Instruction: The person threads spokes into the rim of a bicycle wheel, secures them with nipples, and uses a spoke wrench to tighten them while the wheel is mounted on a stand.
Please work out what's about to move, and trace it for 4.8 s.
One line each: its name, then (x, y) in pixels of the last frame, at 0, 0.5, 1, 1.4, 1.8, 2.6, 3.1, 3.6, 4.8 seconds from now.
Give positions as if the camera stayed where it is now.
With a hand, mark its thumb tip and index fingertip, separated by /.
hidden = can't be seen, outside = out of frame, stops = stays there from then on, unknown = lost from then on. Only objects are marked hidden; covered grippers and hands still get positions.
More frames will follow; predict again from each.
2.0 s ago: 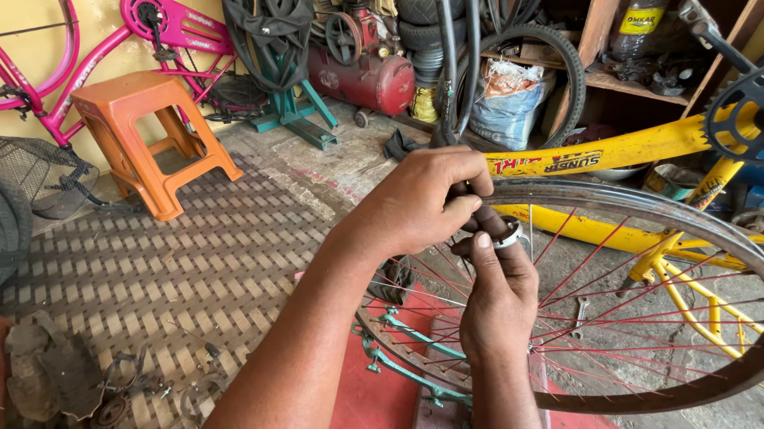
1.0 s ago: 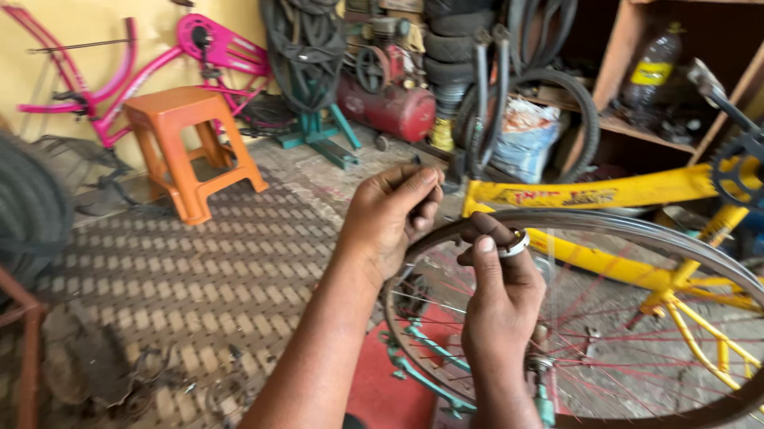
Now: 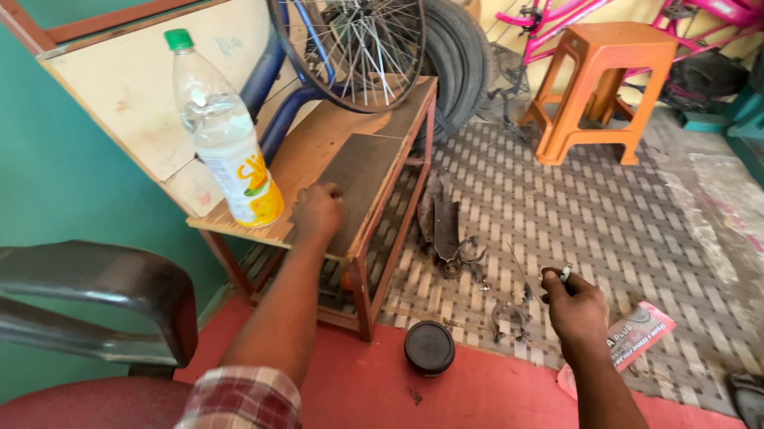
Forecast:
round silver spoke wrench: (563, 275) (621, 281) outside outside hidden hidden outside outside outside
small metal spoke nipple: (387, 225) (546, 242) outside outside hidden hidden hidden hidden hidden
left hand: (338, 201)/(339, 194) (351, 203)/(353, 204) outside outside outside unknown
right hand: (546, 275)/(548, 278) (601, 278)/(599, 275) outside outside outside unknown

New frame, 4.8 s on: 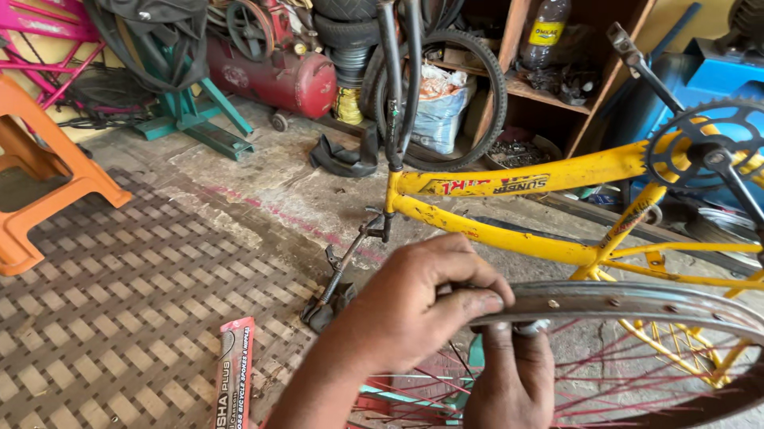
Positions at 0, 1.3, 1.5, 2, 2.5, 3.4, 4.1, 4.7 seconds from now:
bicycle wheel with red spokes: (573, 381) (652, 410) (641, 405) (638, 409) (637, 410) (649, 407) (657, 412) (648, 406)
round silver spoke wrench: (531, 327) (588, 296) (606, 301) (595, 306) (593, 309) (594, 311) (571, 310) (568, 307)
left hand: (499, 305)/(502, 298) (600, 305)/(618, 278) (598, 300)/(618, 271) (594, 294)/(607, 273) (589, 296)/(605, 277) (579, 295)/(596, 275) (561, 302)/(583, 280) (564, 296)/(580, 276)
right hand: (499, 320)/(503, 301) (564, 289)/(547, 279) (583, 293)/(566, 280) (573, 300)/(555, 295) (571, 302)/(554, 294) (573, 303)/(558, 297) (540, 296)/(536, 279) (544, 295)/(538, 275)

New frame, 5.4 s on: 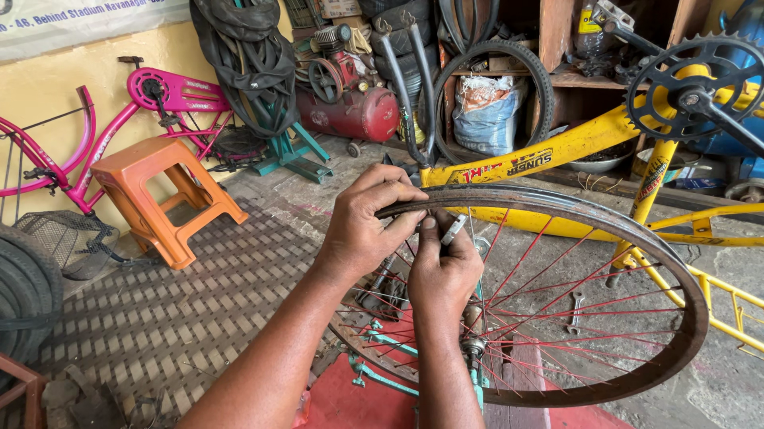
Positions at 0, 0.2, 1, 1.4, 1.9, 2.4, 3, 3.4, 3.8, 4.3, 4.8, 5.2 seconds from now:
bicycle wheel with red spokes: (511, 296) (512, 296) (505, 296) (516, 295) (522, 297) (520, 296) (513, 301) (511, 300) (505, 301) (485, 315) (501, 313) (485, 308)
round silver spoke wrench: (452, 230) (454, 229) (456, 226) (453, 225) (455, 219) (454, 217) (469, 221) (471, 220) (467, 222) (409, 250) (382, 267) (363, 265)
left hand: (418, 210)/(418, 195) (418, 211)/(418, 195) (423, 211)/(424, 193) (414, 212)/(417, 193) (407, 214)/(419, 193) (403, 214)/(418, 190) (419, 212)/(430, 194) (417, 211)/(436, 192) (413, 213)/(433, 194) (367, 234)/(379, 214) (353, 259)/(355, 241) (342, 260)/(338, 245)
right hand: (430, 220)/(431, 211) (432, 220)/(432, 210) (433, 220)/(433, 208) (427, 217)/(426, 205) (429, 211)/(428, 208) (428, 209)/(424, 213) (439, 207)/(443, 210) (440, 207)/(440, 211) (440, 219)/(446, 214) (388, 260)/(411, 249) (369, 273)/(395, 247) (356, 281)/(375, 246)

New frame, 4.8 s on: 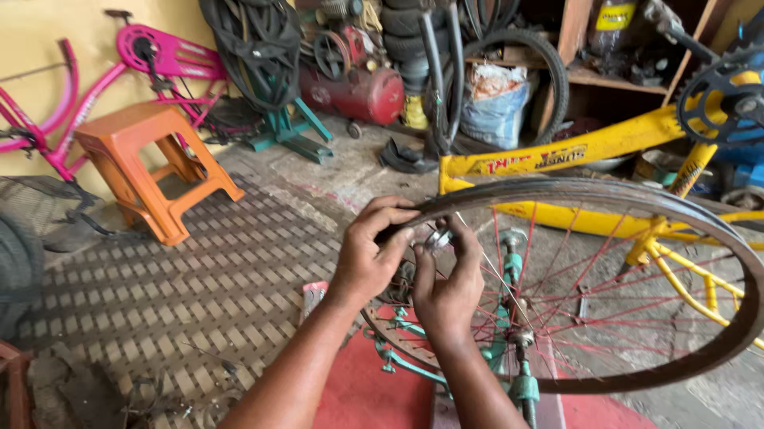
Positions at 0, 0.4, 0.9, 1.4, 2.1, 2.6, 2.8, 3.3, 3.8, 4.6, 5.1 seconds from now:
bicycle wheel with red spokes: (561, 287) (544, 282) (542, 283) (541, 282) (543, 283) stops
round silver spoke wrench: (438, 240) (417, 237) (410, 232) stops
left hand: (408, 231)/(413, 213) (395, 232)/(393, 217) stops
right hand: (423, 246)/(454, 220) (408, 253)/(432, 219) (399, 245)/(420, 213) (403, 241)/(423, 214) (412, 251)/(424, 228) (411, 236)/(425, 213) (406, 246)/(424, 219) (414, 243)/(421, 231) (411, 237)/(425, 214) (412, 243)/(418, 234) (403, 245)/(413, 239)

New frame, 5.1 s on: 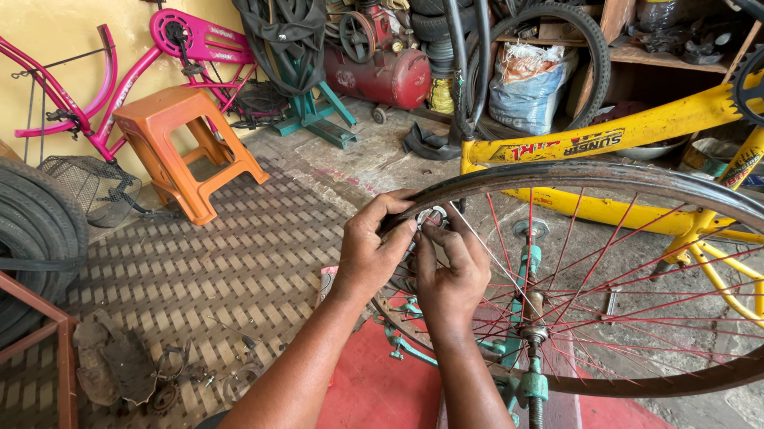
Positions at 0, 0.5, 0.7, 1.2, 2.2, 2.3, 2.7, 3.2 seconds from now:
right hand: (420, 235)/(430, 229) (427, 223)/(442, 201) (421, 232)/(441, 202) (421, 236)/(449, 202) (430, 235)/(438, 221) (427, 233)/(436, 223) (429, 234)/(438, 213) (430, 223)/(446, 201)

